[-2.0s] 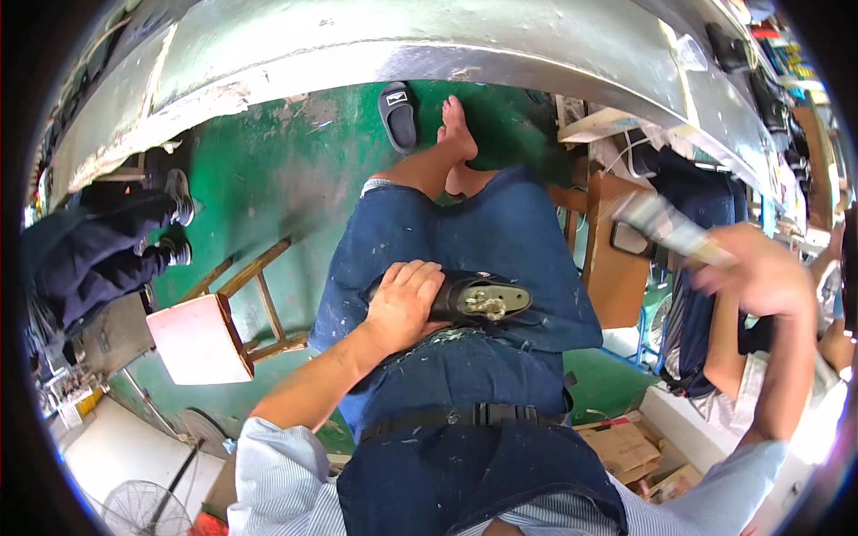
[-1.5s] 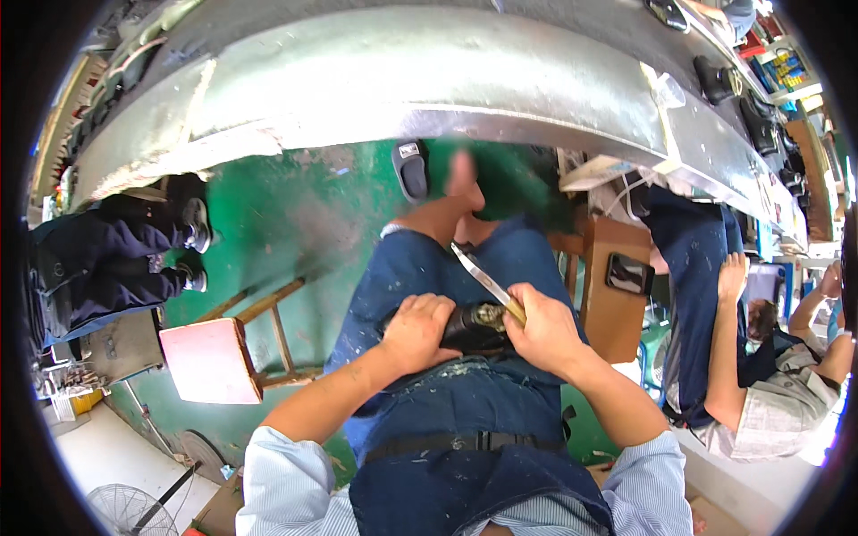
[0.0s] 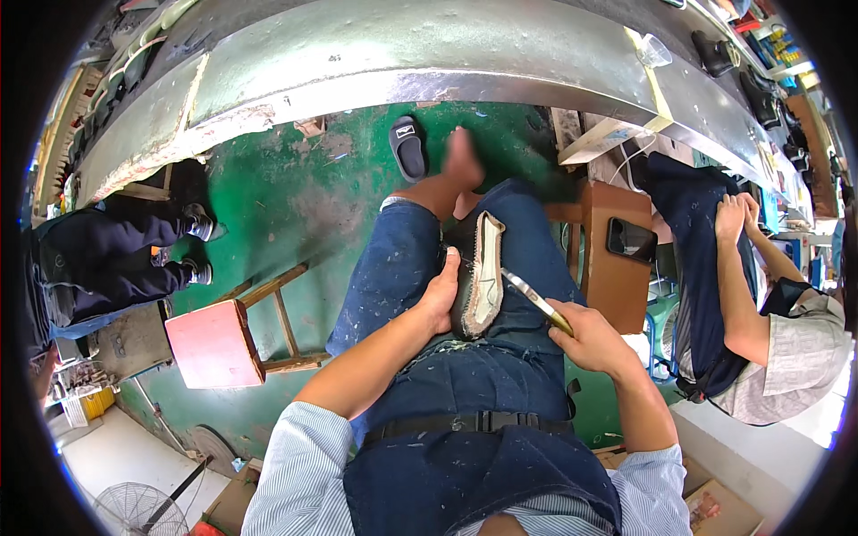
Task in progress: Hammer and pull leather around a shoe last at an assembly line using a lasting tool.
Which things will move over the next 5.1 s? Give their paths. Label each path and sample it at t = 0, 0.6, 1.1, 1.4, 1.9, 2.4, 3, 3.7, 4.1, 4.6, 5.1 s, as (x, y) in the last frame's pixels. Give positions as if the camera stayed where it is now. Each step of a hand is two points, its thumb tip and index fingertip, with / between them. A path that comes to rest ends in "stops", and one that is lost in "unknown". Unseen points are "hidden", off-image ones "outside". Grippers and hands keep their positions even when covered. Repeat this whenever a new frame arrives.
metal lasting pliers with brass-colored handles: (539, 301) (522, 284) (512, 276) (500, 280) (513, 288) (523, 265) (502, 245) (510, 277) (499, 279) (528, 295) (517, 343)
left hand: (453, 246)/(486, 266) (457, 249)/(482, 278) (462, 268)/(463, 261) (450, 267)/(470, 270) (450, 261)/(446, 255) (482, 278)/(474, 242) (487, 290)/(486, 251) (473, 293)/(450, 264) (475, 292)/(452, 265) (466, 258)/(449, 254) (476, 295)/(446, 214)
right hand: (553, 335)/(549, 302) (549, 308)/(540, 283) (544, 304)/(557, 297) (522, 305)/(534, 293) (528, 322)/(525, 305) (534, 288)/(533, 275) (513, 255)/(528, 264) (517, 290)/(536, 293) (512, 287)/(526, 289) (538, 307)/(538, 330) (494, 318)/(514, 252)

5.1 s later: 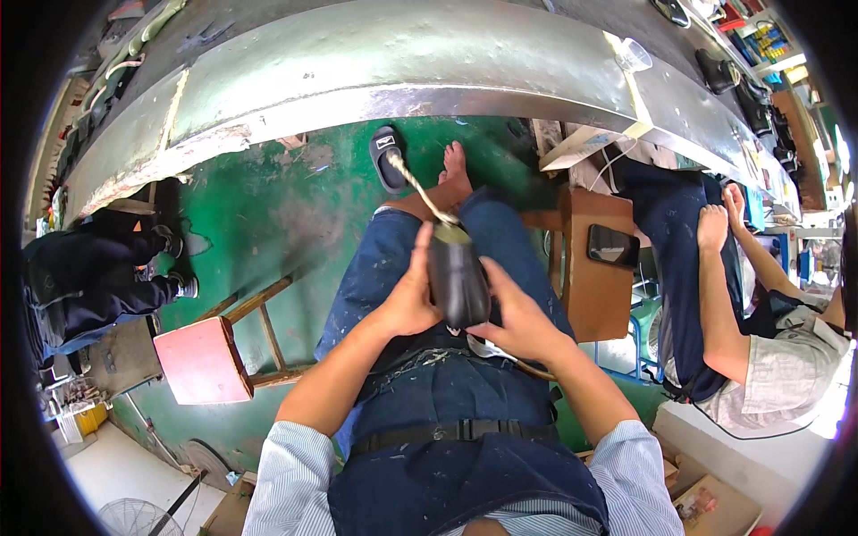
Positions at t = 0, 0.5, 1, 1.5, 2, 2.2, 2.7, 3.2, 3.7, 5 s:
metal lasting pliers with brass-colored handles: (509, 356) (509, 356) (509, 356) (509, 356) (509, 356) (509, 356) (509, 356) hidden hidden (483, 326)
black leather boot on a last: (457, 277) (453, 280) (477, 271) (448, 258) (442, 252) (499, 182) outside outside stops
black leather boot on a last: hidden hidden hidden hidden outside outside outside outside outside (434, 306)
left hand: (456, 307)/(424, 227) (449, 311)/(432, 231) (456, 301)/(443, 234) (412, 228)/(445, 229) (420, 225)/(438, 222) (399, 185)/(425, 173) (284, 92)/(273, 70) (277, 109)/(268, 89) (269, 115)/(261, 107) (484, 292)/(464, 239)
right hand: (474, 330)/(493, 265) (460, 323)/(478, 268) (481, 288)/(483, 268) (472, 340)/(478, 275) (462, 334)/(476, 257) (528, 265)/(512, 183) outside outside outside (500, 362)/(506, 328)

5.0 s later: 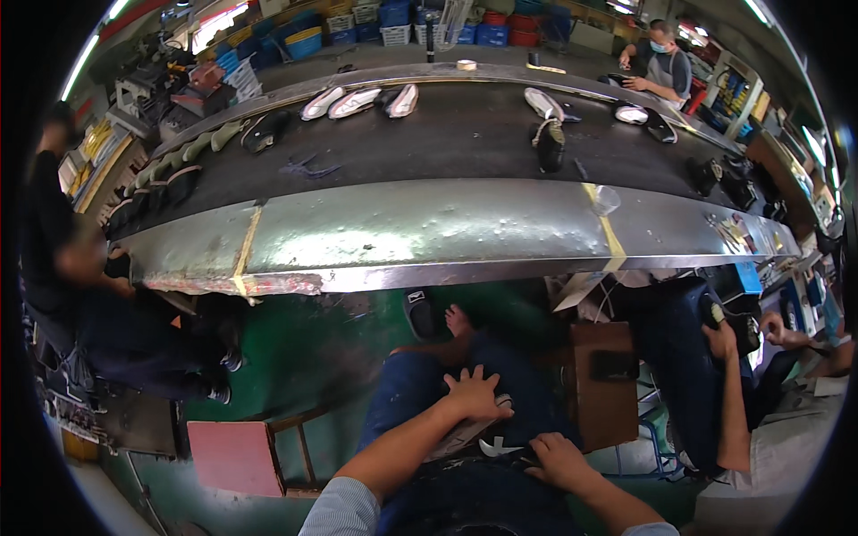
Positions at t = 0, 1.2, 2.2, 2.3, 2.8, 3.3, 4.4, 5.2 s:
metal lasting pliers with brass-colored handles: (512, 450) (486, 414) (490, 393) (469, 395) (496, 385) (530, 391) (520, 440) (527, 444)
black leather boot on a last: (469, 426) (415, 427) (424, 422) (423, 425) (446, 414) (475, 402) (453, 426) (451, 424)
left hand: (510, 415)/(492, 376) (419, 401)/(410, 372) (419, 397)/(413, 369) (420, 403)/(408, 368) (432, 427)/(434, 394) (475, 442)/(444, 395) (444, 457)/(439, 409) (445, 455)/(441, 407)
right hand: (529, 471)/(531, 442) (472, 438)/(466, 441) (473, 427)/(479, 426) (462, 420)/(471, 414) (468, 424)/(474, 411) (505, 431)/(501, 404) (550, 442)/(559, 439) (550, 446)/(539, 434)

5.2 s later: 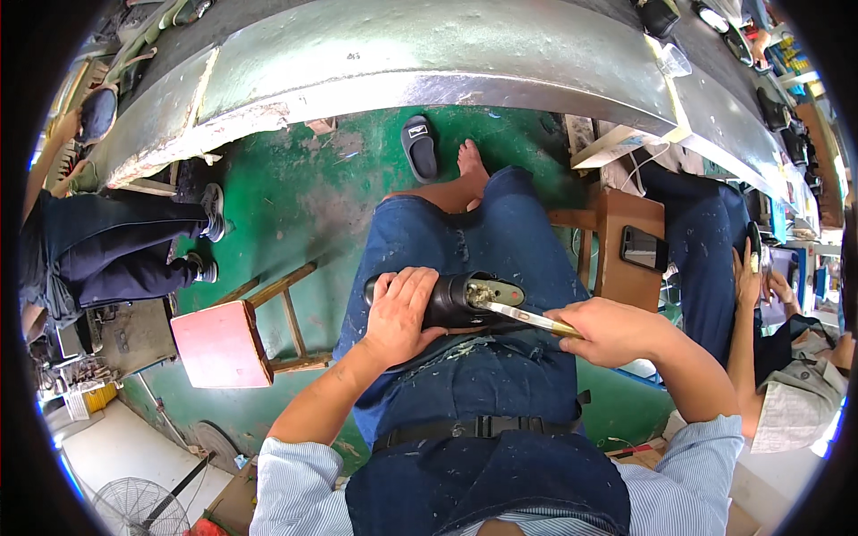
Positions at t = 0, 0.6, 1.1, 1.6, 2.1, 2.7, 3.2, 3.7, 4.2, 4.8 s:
metal lasting pliers with brass-colored handles: (528, 318) (526, 323) (604, 305) (592, 282) (525, 297) (513, 302) (533, 275) (507, 268) (499, 296) (519, 284)
black leather boot on a last: (449, 300) (452, 302) (449, 286) (484, 271) (487, 268) (487, 263) (488, 254) (486, 269) (480, 264) (478, 273)
left hand: (439, 332)/(436, 274) (442, 333)/(439, 275) (441, 318)/(437, 252) (465, 242)/(493, 262) (496, 321)/(450, 268) (493, 309)/(452, 262) (503, 311)/(459, 262) (456, 266)/(466, 257) (432, 254)/(454, 253) (456, 259)/(444, 240)
right hand: (566, 345)/(553, 324) (545, 355)/(560, 357) (632, 345)/(628, 333) (583, 316)/(575, 305) (551, 315)/(543, 284) (529, 323)/(520, 301) (551, 297)/(548, 277) (527, 298)/(545, 294) (501, 319)/(508, 304) (538, 309)/(537, 290)

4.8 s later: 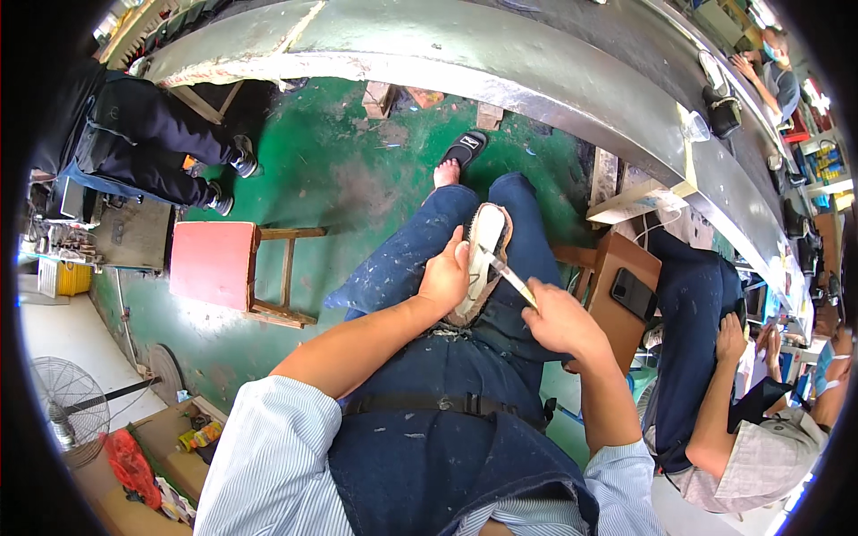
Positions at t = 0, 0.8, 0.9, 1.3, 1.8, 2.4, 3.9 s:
metal lasting pliers with brass-colored handles: (515, 281) (508, 231) (516, 240) (505, 265) (523, 287) (454, 270) (531, 291)
black leather boot on a last: (480, 264) (483, 261) (486, 260) (488, 271) (467, 251) (456, 254) (503, 272)
left hand: (465, 244)/(458, 228) (486, 270)/(489, 233) (485, 280)/(489, 242) (466, 293)/(459, 266) (431, 275)/(440, 234) (417, 265)/(434, 234) (476, 257)/(478, 248)
right hand: (526, 308)/(530, 292) (517, 252)/(530, 262) (520, 258)/(530, 271) (519, 290)/(525, 299) (524, 310)/(517, 317) (463, 290)/(468, 288) (544, 315)/(550, 305)

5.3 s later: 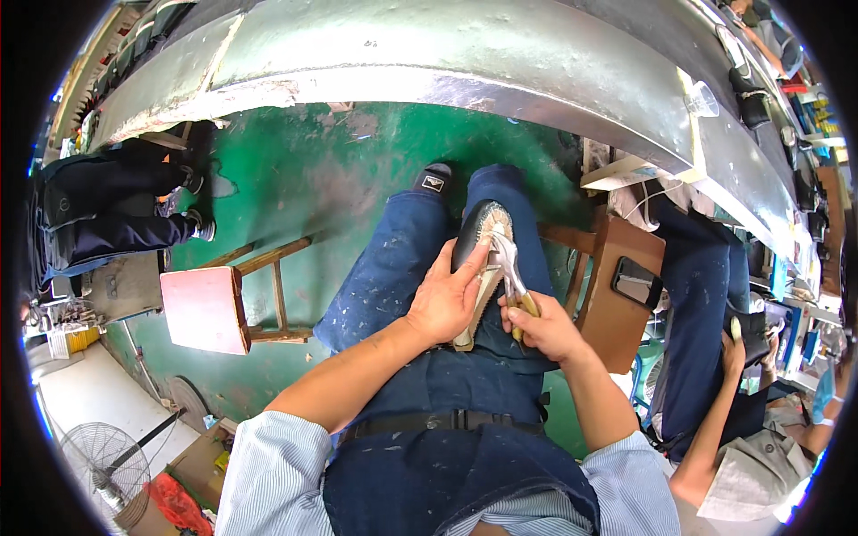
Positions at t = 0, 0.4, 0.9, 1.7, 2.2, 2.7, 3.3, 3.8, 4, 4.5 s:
metal lasting pliers with brass-colored handles: (515, 281) (509, 247) (505, 252) (502, 317) (512, 351) (526, 405) stops
black leather boot on a last: (481, 268) (486, 270) (482, 271) (486, 271) (464, 274) (458, 286) (458, 287) (451, 284) (468, 249) outside
left hand: (473, 280)/(480, 238) (480, 282)/(495, 248) (482, 283)/(455, 232) (472, 297)/(456, 242) (430, 234)/(464, 235) (434, 253)/(465, 260) (433, 262)/(463, 264) (417, 261)/(427, 254) (437, 275)/(385, 220) (411, 231)/(413, 213)
right hand: (512, 311)/(504, 306) (525, 267)/(537, 276) (522, 281)/(525, 286) (511, 341)/(517, 345) (509, 332)/(520, 292) (489, 276)/(475, 248) (450, 347)/(486, 254) (455, 348)/(485, 265) (480, 336)/(506, 246) (651, 18)/(653, 17)

